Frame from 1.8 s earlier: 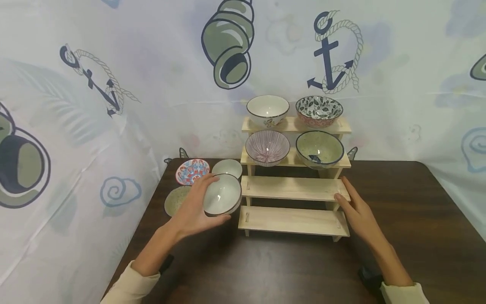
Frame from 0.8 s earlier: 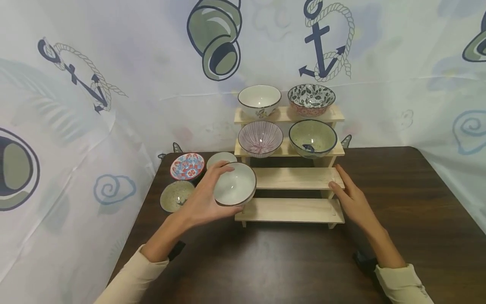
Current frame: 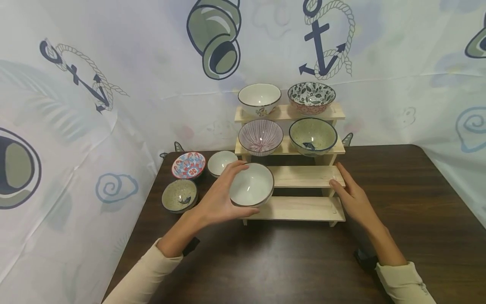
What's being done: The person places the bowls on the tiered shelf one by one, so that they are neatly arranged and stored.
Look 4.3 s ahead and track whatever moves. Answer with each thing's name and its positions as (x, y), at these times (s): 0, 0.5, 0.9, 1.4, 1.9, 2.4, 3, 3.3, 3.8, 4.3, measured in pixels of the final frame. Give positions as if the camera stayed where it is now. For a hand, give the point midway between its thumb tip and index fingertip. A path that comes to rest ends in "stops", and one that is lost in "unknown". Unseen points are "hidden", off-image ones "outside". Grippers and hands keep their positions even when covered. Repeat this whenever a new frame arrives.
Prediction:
white bowl with dark rim: (251, 186) (261, 187) (269, 187) (279, 187) (285, 183) (290, 181) (296, 180) (299, 180) (307, 180) (312, 179)
left hand: (248, 188) (257, 191) (265, 192) (275, 193) (281, 188) (285, 185) (291, 184) (295, 185) (301, 184) (307, 182)

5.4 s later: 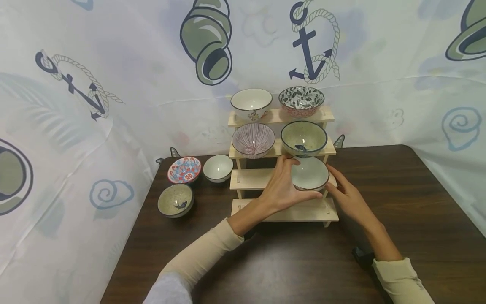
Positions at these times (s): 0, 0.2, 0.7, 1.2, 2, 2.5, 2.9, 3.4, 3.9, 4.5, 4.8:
left hand: (302, 179) (302, 178) (298, 178) (288, 180) (265, 186) (257, 187) (251, 186) (237, 180) (228, 174) (219, 168) (214, 165)

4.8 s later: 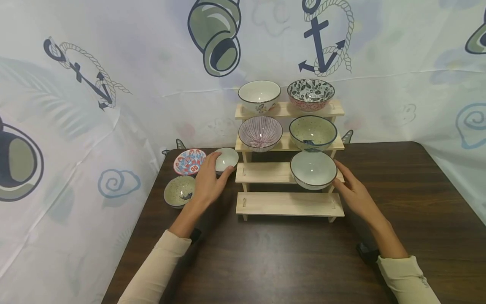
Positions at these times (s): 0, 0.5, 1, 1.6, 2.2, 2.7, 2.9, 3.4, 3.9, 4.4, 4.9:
white bowl with dark rim: (224, 161) (224, 161) (224, 161) (224, 161) (226, 160) (225, 161) (222, 160) (216, 161) (212, 161) stops
left hand: (220, 159) (221, 159) (222, 157) (222, 157) (225, 157) (222, 159) (220, 158) (214, 159) (210, 159) stops

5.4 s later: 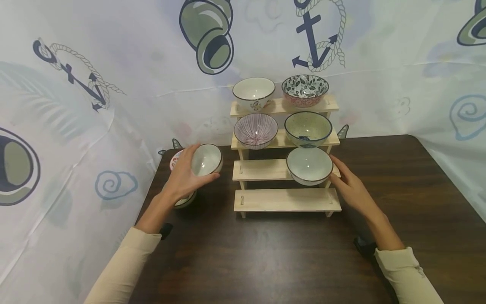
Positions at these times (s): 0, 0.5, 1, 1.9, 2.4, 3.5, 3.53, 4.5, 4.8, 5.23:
white bowl with dark rim: (205, 160) (208, 163) (211, 168) (224, 171) (232, 173) (248, 174) (249, 174) (259, 171) (260, 168) (261, 165)
left hand: (204, 159) (206, 162) (211, 166) (223, 169) (230, 172) (246, 174) (246, 174) (256, 171) stops

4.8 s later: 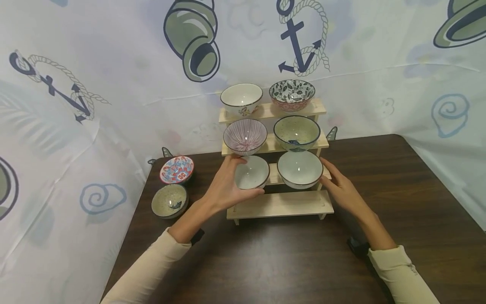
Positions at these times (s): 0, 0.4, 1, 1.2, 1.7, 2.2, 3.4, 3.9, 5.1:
left hand: (248, 177) (249, 176) (247, 179) (243, 178) (232, 178) (217, 176) (196, 181) (187, 180) (175, 186)

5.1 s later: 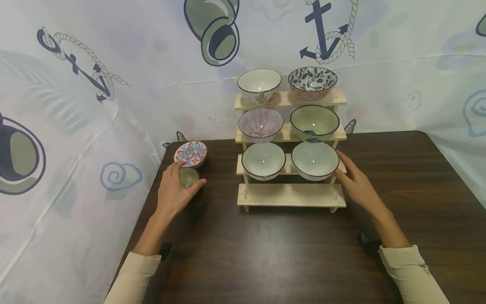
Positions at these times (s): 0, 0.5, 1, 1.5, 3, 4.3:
olive green bowl with blue motif: (182, 182) (182, 182) (182, 182) (183, 182) (183, 172) (193, 178)
left hand: (189, 171) (186, 173) (185, 177) (185, 178) (178, 168) (191, 175)

